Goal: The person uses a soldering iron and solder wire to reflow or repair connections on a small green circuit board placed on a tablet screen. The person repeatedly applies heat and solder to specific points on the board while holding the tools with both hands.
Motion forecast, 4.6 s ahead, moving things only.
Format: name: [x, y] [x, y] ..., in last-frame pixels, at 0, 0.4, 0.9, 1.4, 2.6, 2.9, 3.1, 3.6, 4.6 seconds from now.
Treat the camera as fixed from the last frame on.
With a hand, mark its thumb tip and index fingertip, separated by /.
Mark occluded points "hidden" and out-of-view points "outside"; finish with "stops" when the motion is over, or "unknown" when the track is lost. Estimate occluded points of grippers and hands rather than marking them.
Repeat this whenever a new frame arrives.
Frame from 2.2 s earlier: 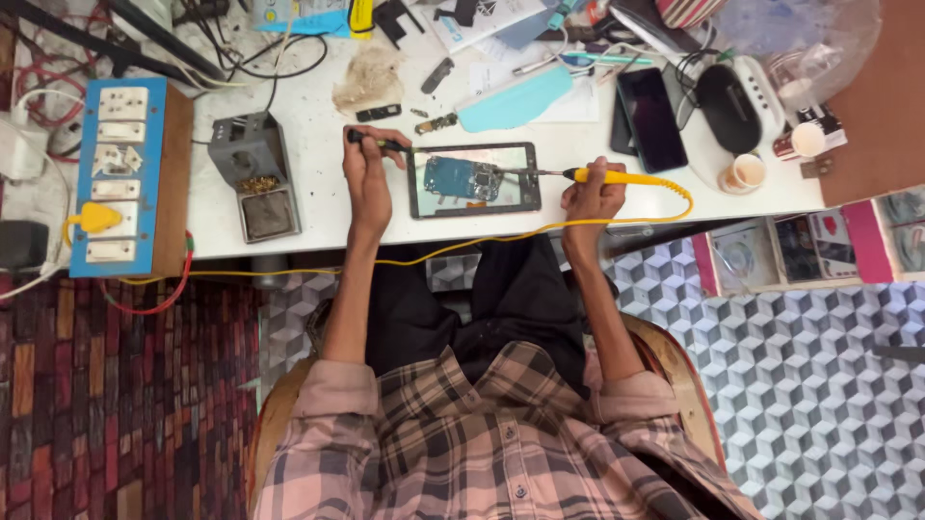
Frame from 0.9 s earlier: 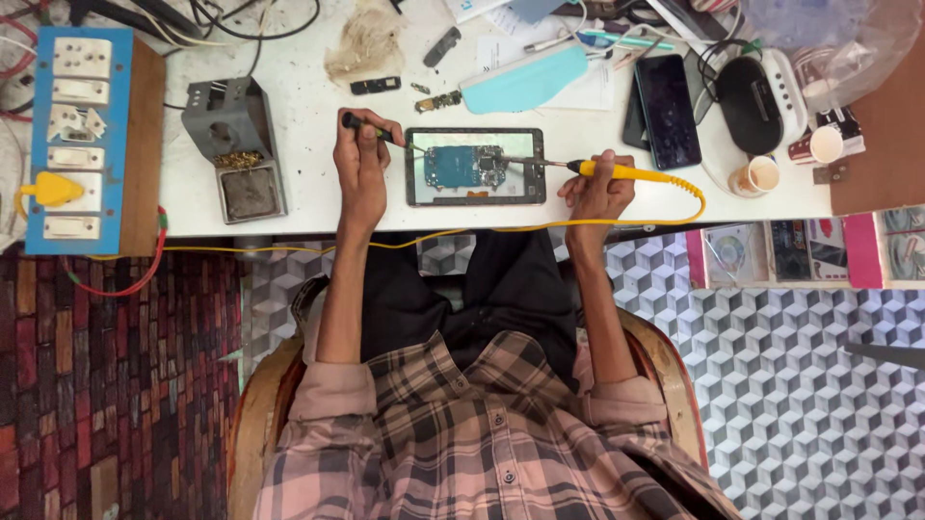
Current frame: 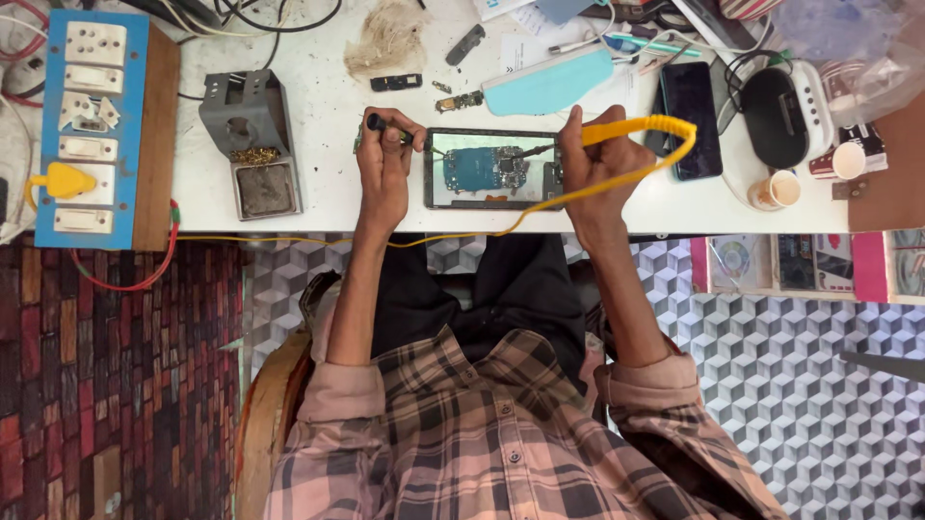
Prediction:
yellow soldering iron: [596, 133] [608, 136] [625, 154] [618, 167] stops
left hand: [390, 124]/[408, 130] [388, 122]/[404, 124] [390, 111]/[404, 115] [384, 110]/[403, 112] [375, 105]/[396, 107] [387, 110]/[406, 117] stops
right hand: [573, 111]/[587, 142] [575, 116]/[596, 142] [643, 136]/[628, 154] [637, 147]/[628, 168] stops

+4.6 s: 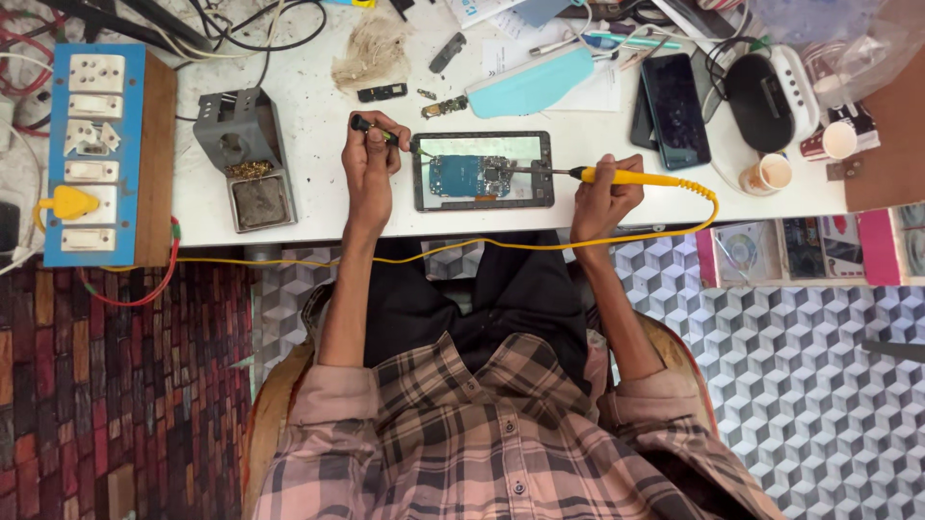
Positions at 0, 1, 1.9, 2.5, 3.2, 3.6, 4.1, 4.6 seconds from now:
yellow soldering iron: [596, 175] [577, 148] [598, 165] [591, 176] [590, 180] [584, 159] [574, 148] [604, 166]
right hand: [610, 156]/[608, 176] [539, 136]/[570, 156] [610, 148]/[598, 164] [603, 153]/[592, 173] [602, 156]/[592, 178] [567, 135]/[583, 171] [565, 126]/[580, 158] [620, 149]/[604, 165]

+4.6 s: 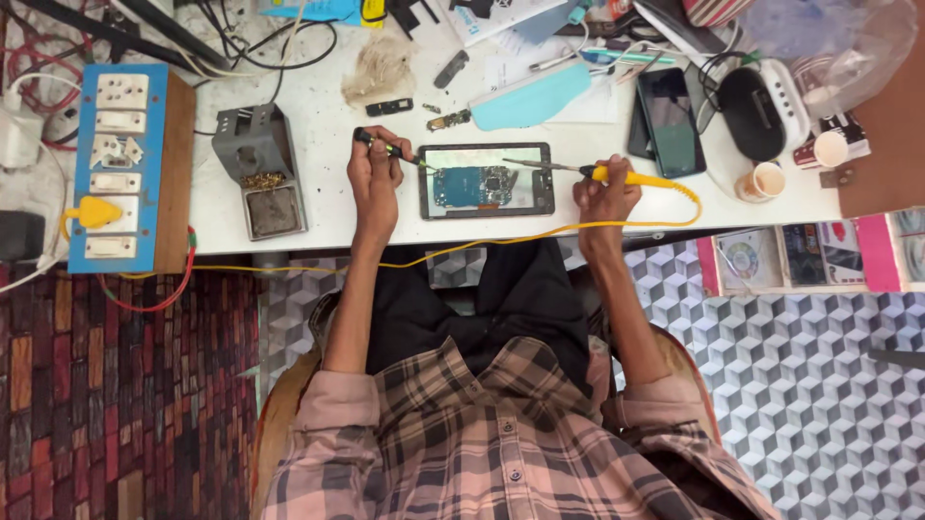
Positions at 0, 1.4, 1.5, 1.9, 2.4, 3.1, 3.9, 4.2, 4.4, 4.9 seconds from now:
yellow soldering iron: [606, 173] [600, 184] [598, 185] [593, 183] [595, 183] [589, 185] [596, 185] [602, 193] stops
right hand: [622, 157]/[606, 173] [615, 164]/[602, 184] [612, 165]/[597, 184] [609, 163]/[592, 181] [612, 164]/[594, 180] [605, 165]/[590, 183] [612, 169]/[597, 185] [621, 174]/[608, 191] [620, 173]/[607, 191] [626, 179]/[611, 196]

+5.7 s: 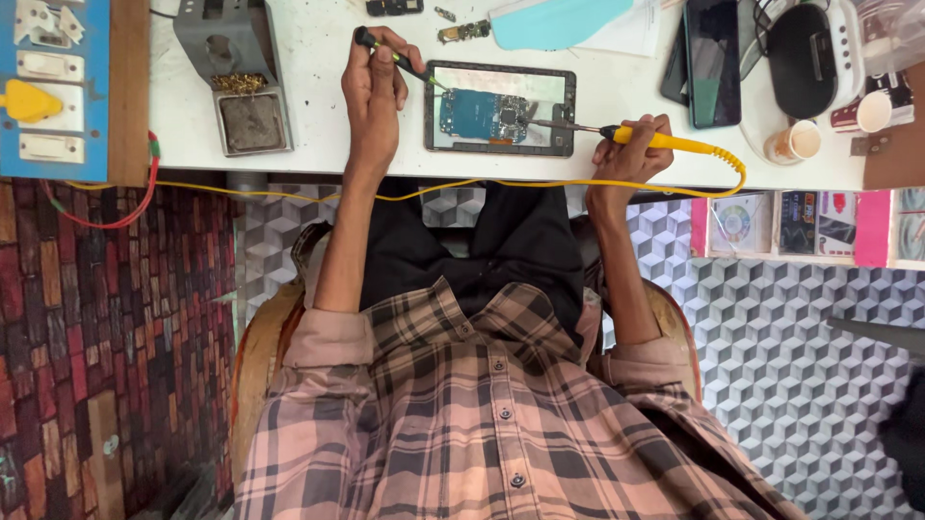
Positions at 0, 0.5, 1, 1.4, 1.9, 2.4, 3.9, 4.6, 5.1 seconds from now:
yellow soldering iron: [627, 136] [607, 97] [620, 99] [638, 125] [622, 142] [613, 147] [609, 138] stops
right hand: [653, 117]/[634, 138] [608, 69]/[621, 106] [627, 72]/[621, 103] [665, 105]/[645, 124] [644, 123]/[630, 142] [633, 131]/[624, 153] [634, 113]/[620, 132] [633, 114]/[615, 133] [630, 119]/[617, 142]

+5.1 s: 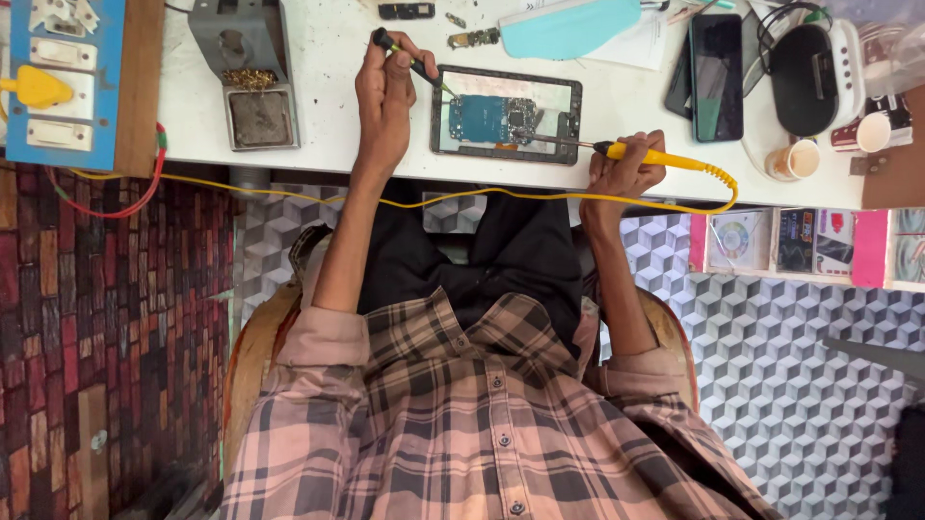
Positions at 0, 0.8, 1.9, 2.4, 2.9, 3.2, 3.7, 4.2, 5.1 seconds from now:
yellow soldering iron: [622, 152] [605, 107] [607, 146] [597, 157] [643, 146] [631, 152] [624, 155] [609, 140] [631, 143]
right hand: [644, 134]/[630, 156] [587, 88]/[614, 124] [608, 118]/[603, 150] [605, 134]/[603, 159] [666, 127]/[647, 142] [650, 130]/[636, 152] [639, 134]/[627, 154] [615, 117]/[624, 153] [655, 121]/[631, 142]

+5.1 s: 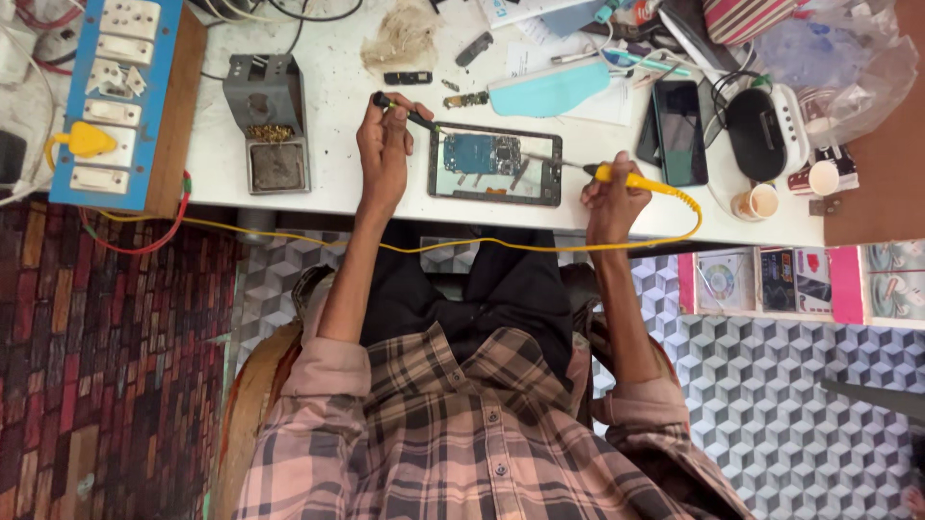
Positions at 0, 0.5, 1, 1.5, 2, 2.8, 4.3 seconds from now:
yellow soldering iron: [608, 173] [602, 179] [602, 174] [602, 169] [588, 135] [619, 174] [609, 187]
right hand: [629, 154]/[609, 173] [618, 157]/[602, 176] [621, 153]/[601, 169] [618, 151]/[603, 171] [578, 115]/[598, 144] [619, 174]/[619, 163] [625, 170]/[617, 185]

